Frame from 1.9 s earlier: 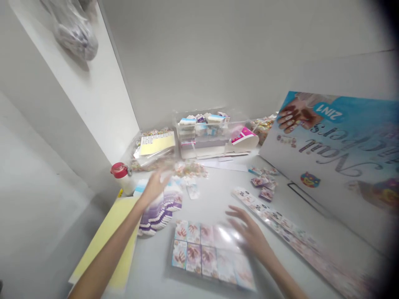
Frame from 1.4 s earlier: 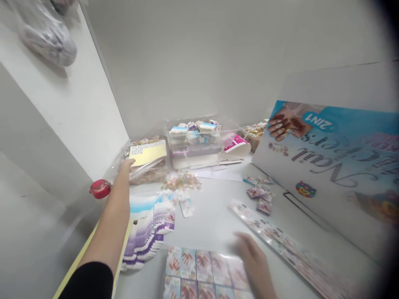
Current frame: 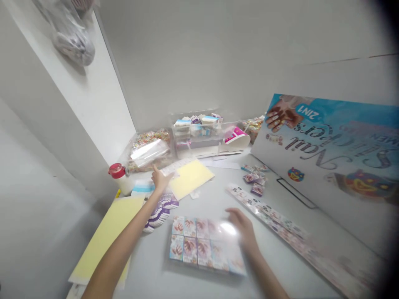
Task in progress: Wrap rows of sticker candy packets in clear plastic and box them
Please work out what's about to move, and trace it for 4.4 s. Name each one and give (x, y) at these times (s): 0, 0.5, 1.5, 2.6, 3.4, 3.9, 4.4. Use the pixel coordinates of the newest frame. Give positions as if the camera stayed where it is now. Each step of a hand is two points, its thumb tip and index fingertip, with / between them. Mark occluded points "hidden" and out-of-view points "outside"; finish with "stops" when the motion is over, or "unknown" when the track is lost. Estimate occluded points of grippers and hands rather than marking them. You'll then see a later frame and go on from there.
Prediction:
partly used yellow label sheet: (187, 177) (192, 193) (209, 250) (210, 248) (210, 249) (164, 171) (161, 146)
small white label sticker: hidden hidden hidden hidden hidden (278, 272) (242, 261)
right hand: (231, 214)/(227, 213) (230, 214)/(227, 213) (231, 249)/(227, 236) (219, 258)/(215, 256) (230, 270)/(228, 274) (277, 262)/(283, 273) (252, 258)/(254, 263)

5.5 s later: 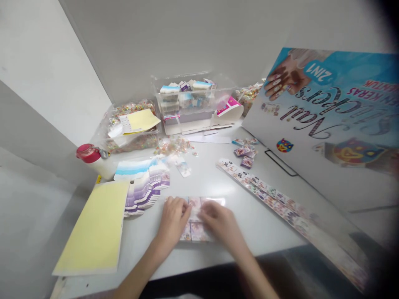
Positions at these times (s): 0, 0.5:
right hand: (202, 213)/(202, 213) (204, 213)/(203, 199)

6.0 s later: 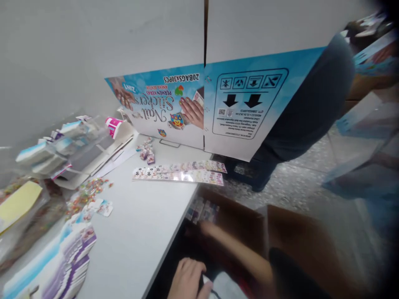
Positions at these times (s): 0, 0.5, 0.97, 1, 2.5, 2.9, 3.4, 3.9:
small printed candy carton: (105, 208) (105, 208) (100, 213) (100, 215) (111, 248) (111, 240) (110, 233) (106, 238)

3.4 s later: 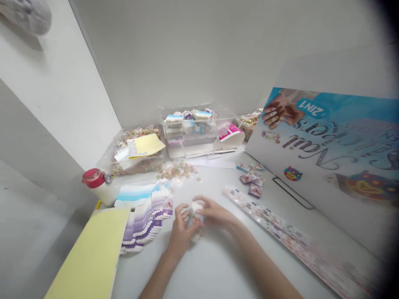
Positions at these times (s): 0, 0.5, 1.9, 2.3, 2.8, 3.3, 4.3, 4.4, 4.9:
small printed candy carton: (176, 183) (176, 183) (176, 183) (173, 185) (175, 188) (179, 192) (191, 222) (192, 222) (192, 226)
left hand: (201, 222)/(191, 209) (199, 219)/(194, 214) (189, 212)/(185, 203) (183, 209)/(182, 205) (182, 208)/(179, 203) (172, 202)/(176, 195) (195, 217)/(193, 213) (196, 218)/(191, 207) (193, 216)/(190, 211)
right hand: (197, 213)/(193, 203) (195, 213)/(195, 212) (203, 191)/(196, 187) (176, 184)/(171, 181) (178, 191)/(178, 186) (182, 193)/(181, 182) (196, 209)/(193, 208) (196, 212)/(192, 205) (192, 209)/(193, 210)

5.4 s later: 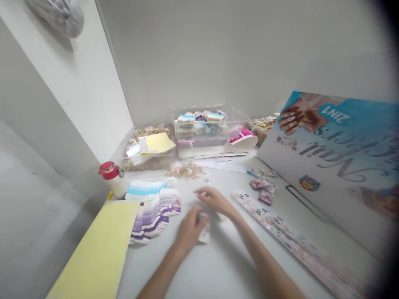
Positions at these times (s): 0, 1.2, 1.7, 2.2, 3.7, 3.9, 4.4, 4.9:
small printed candy carton: (204, 229) (210, 234) (210, 234) (210, 234) hidden hidden hidden hidden
small printed candy carton: hidden (191, 202) (196, 220) (202, 218) (212, 233) stops
small printed candy carton: hidden (169, 181) (169, 181) (169, 181) hidden (174, 173) (202, 195) (188, 214)
small printed candy carton: hidden hidden hidden hidden hidden hidden (191, 211) (188, 244)
right hand: (199, 195)/(193, 193) (192, 206)/(190, 197) (201, 204)/(200, 210) (205, 212)/(197, 201) unknown

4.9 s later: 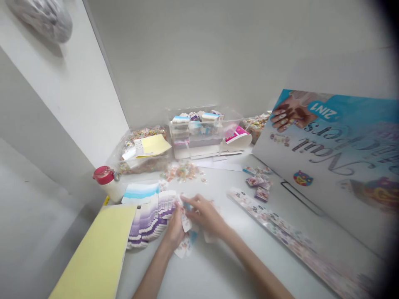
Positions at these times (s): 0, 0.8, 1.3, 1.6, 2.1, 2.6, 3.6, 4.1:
small printed candy carton: (185, 216) (186, 218) (191, 223) (195, 218) (194, 221) (198, 218) (208, 236) (208, 236)
small printed candy carton: (186, 244) (186, 244) (186, 244) (186, 244) (186, 244) (186, 244) (188, 215) (191, 224)
right hand: (189, 213)/(182, 199) (188, 226)/(188, 220) (193, 210)/(192, 215) (197, 208)/(191, 199) (194, 205)/(197, 207) (202, 204)/(200, 205) (190, 216)/(186, 207) (192, 208)/(192, 211)

